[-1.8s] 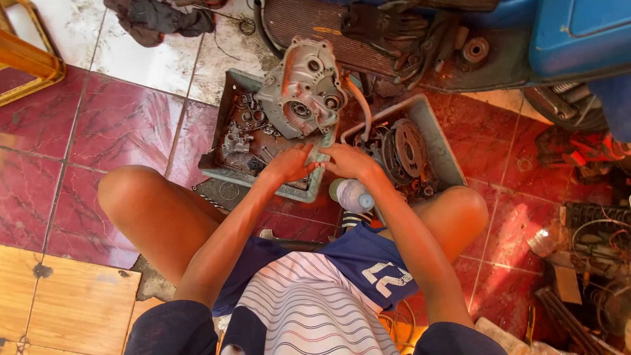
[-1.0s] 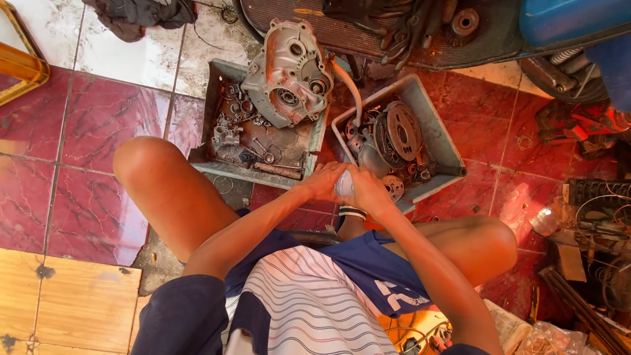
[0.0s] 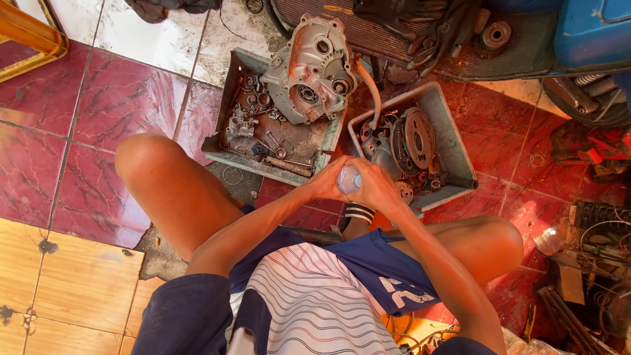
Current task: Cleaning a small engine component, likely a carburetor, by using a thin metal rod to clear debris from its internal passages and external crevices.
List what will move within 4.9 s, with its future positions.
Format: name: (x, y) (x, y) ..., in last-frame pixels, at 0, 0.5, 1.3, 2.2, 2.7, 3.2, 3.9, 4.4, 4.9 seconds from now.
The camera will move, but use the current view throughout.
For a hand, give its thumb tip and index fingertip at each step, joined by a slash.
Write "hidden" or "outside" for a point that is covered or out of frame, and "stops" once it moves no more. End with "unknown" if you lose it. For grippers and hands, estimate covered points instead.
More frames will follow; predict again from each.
clear plastic bottle: (349, 179) (356, 158) (311, 125) (366, 167) (360, 170) (343, 175) stops
left hand: (354, 202)/(358, 164) (360, 179)/(351, 139) (325, 141)/(298, 106) (373, 187)/(369, 150) (361, 194)/(365, 153) (290, 129)/(275, 113) (246, 123)/(237, 119) (250, 128)/(238, 124) (258, 123)/(243, 125)
right hand: (349, 199)/(345, 164) (354, 176)/(355, 135) (305, 148)/(321, 108) (362, 183)/(378, 158) (354, 179)/(360, 148) (300, 150)/(294, 139) (236, 133)/(252, 114) (248, 141)/(256, 130) (248, 140)/(257, 130)

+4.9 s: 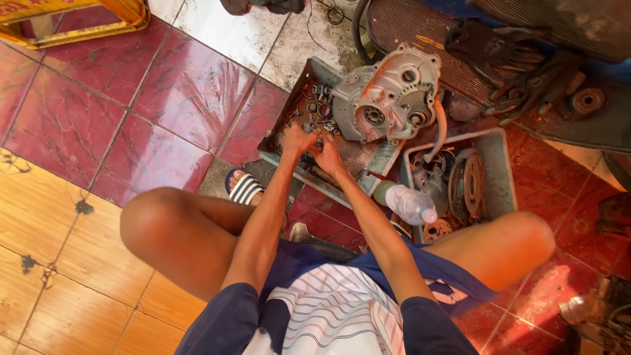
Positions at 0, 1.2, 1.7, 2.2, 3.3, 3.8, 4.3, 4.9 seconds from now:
small metal carburetor-like engine part: (311, 136) (381, 125) (348, 130) (365, 134) (366, 159) (370, 161) (380, 163) (386, 163)
left hand: (322, 131)/(303, 128) (403, 129)/(388, 102) (349, 122)/(347, 113) (361, 119)/(364, 116) (377, 154)/(373, 139) (382, 158)/(381, 141) (369, 141)/(381, 135) (368, 133)/(393, 132)
right hand: (308, 145)/(317, 137) (395, 141)/(391, 129) (379, 156)/(379, 157) (407, 127)/(399, 121) (394, 149)/(386, 167) (396, 156)/(386, 158) (427, 142)/(405, 144) (411, 145)/(406, 141)

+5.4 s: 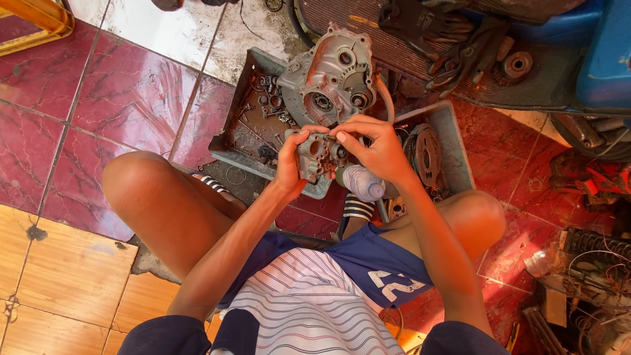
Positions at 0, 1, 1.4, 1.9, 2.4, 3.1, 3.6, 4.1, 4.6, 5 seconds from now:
small metal carburetor-like engine part: (319, 156) (320, 159) (321, 159) (309, 153) stops
left hand: (305, 131)/(328, 129) (303, 135)/(332, 135) (305, 135)/(333, 133) (313, 154)/(316, 130) (317, 156)/(316, 132) (310, 150)/(311, 129) (307, 149)/(311, 128) (308, 139)/(322, 125) (311, 140)/(324, 128) (306, 139)/(320, 129)
right hand: (338, 133)/(331, 134) (342, 130)/(331, 129) (343, 129)/(332, 130) (341, 136)/(335, 144) (336, 142)/(334, 152) (340, 140)/(331, 150) (337, 142)/(330, 146) (339, 145)/(333, 147) (338, 144)/(333, 143) (337, 144)/(331, 142)

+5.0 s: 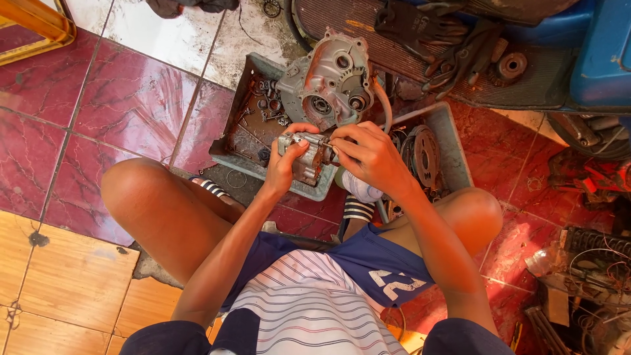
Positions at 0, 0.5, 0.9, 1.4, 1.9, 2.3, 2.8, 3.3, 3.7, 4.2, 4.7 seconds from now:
small metal carburetor-like engine part: (306, 155) (280, 146) (260, 155) (247, 156) (254, 153) (257, 156) (254, 157) (251, 146) (258, 126) (278, 140) (283, 148)
thin metal rod tool: hidden hidden hidden hidden hidden hidden hidden (280, 122) (344, 69) (368, 102) (372, 114)
left hand: (305, 140)/(319, 131) (264, 123)/(281, 116) (244, 140)/(257, 139) (231, 144)/(241, 140) (255, 133)/(253, 140) (256, 138)/(253, 145) (252, 136)/(250, 146) (243, 120)/(247, 127) (244, 97)/(258, 108) (272, 112)/(279, 122) (277, 122)/(281, 131)
right hand: (337, 145)/(330, 143) (302, 153)/(298, 127) (298, 165)/(298, 155) (291, 153)/(288, 151) (270, 152)/(267, 145) (277, 155)/(271, 150) (280, 169)/(279, 164) (280, 135)/(284, 138) (318, 102)/(322, 83) (356, 106)/(353, 103) (354, 118)/(361, 114)

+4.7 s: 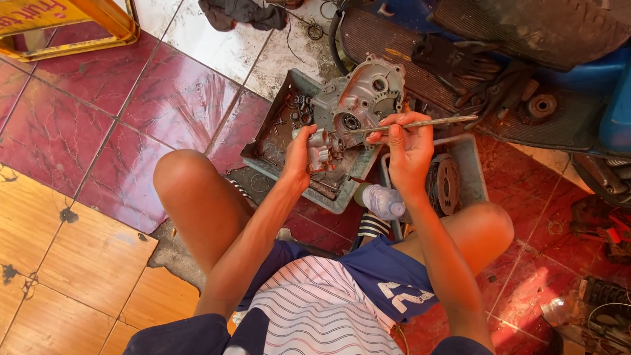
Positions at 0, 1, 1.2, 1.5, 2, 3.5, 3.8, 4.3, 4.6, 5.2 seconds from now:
small metal carburetor-like engine part: (319, 150) (327, 154) (328, 153) (326, 152) (327, 152) (302, 149) (296, 150) (292, 150) (291, 150) (295, 156)
thin metal rod tool: (414, 124) (404, 129) (405, 127) (404, 127) (402, 131) (369, 140) (358, 153) (346, 167) (346, 165) (348, 162)
left hand: (318, 125)/(319, 135) (321, 130)/(332, 134) (321, 131)/(332, 134) (321, 130)/(332, 132) (321, 131)/(331, 134) (302, 126)/(308, 128) (308, 135)/(312, 134) (305, 141)/(306, 138) (304, 138)/(306, 138) (302, 137)/(304, 139)
right hand: (397, 125)/(403, 123) (391, 127)/(398, 128) (390, 126)/(397, 127) (389, 125)/(397, 126) (386, 129)/(394, 130) (392, 141)/(395, 135) (381, 154)/(376, 155) (362, 169)/(371, 193) (358, 169)/(377, 189) (358, 169)/(380, 181)

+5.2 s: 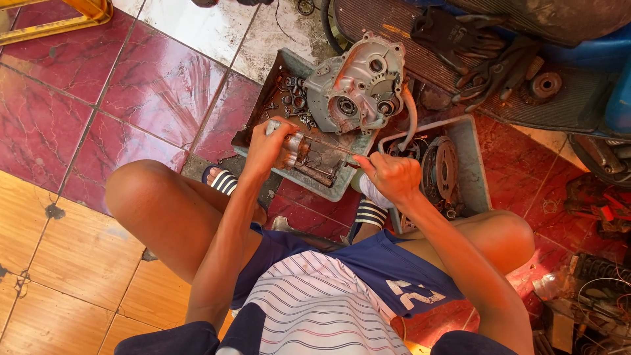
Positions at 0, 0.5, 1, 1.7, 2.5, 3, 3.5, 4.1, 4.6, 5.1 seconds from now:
small metal carburetor-like engine part: (290, 147) (289, 151) (291, 142) (300, 142) (321, 155) (331, 150) (327, 137) (318, 140) (303, 130) (335, 149)
thin metal rod tool: (345, 151) (344, 152) (351, 157) (352, 153) (393, 135) (381, 142) (389, 136) (386, 130) (389, 136) (386, 168)
left hand: (296, 126)/(298, 128) (300, 130)/(292, 135) (306, 133)/(308, 132) (313, 133)/(316, 131) (325, 137)/(329, 135) (319, 126)/(332, 123) (310, 114)/(330, 110) (295, 115)/(321, 112) (271, 106)/(306, 111) (312, 126)/(335, 126)
right hand: (357, 158)/(380, 171) (358, 159)/(379, 168) (369, 153)/(369, 176) (366, 155)/(393, 182) (391, 145)/(413, 163) (395, 144)/(396, 151) (406, 143)/(405, 146) (396, 148)/(396, 146) (393, 160)/(390, 156) (355, 185)/(376, 173)

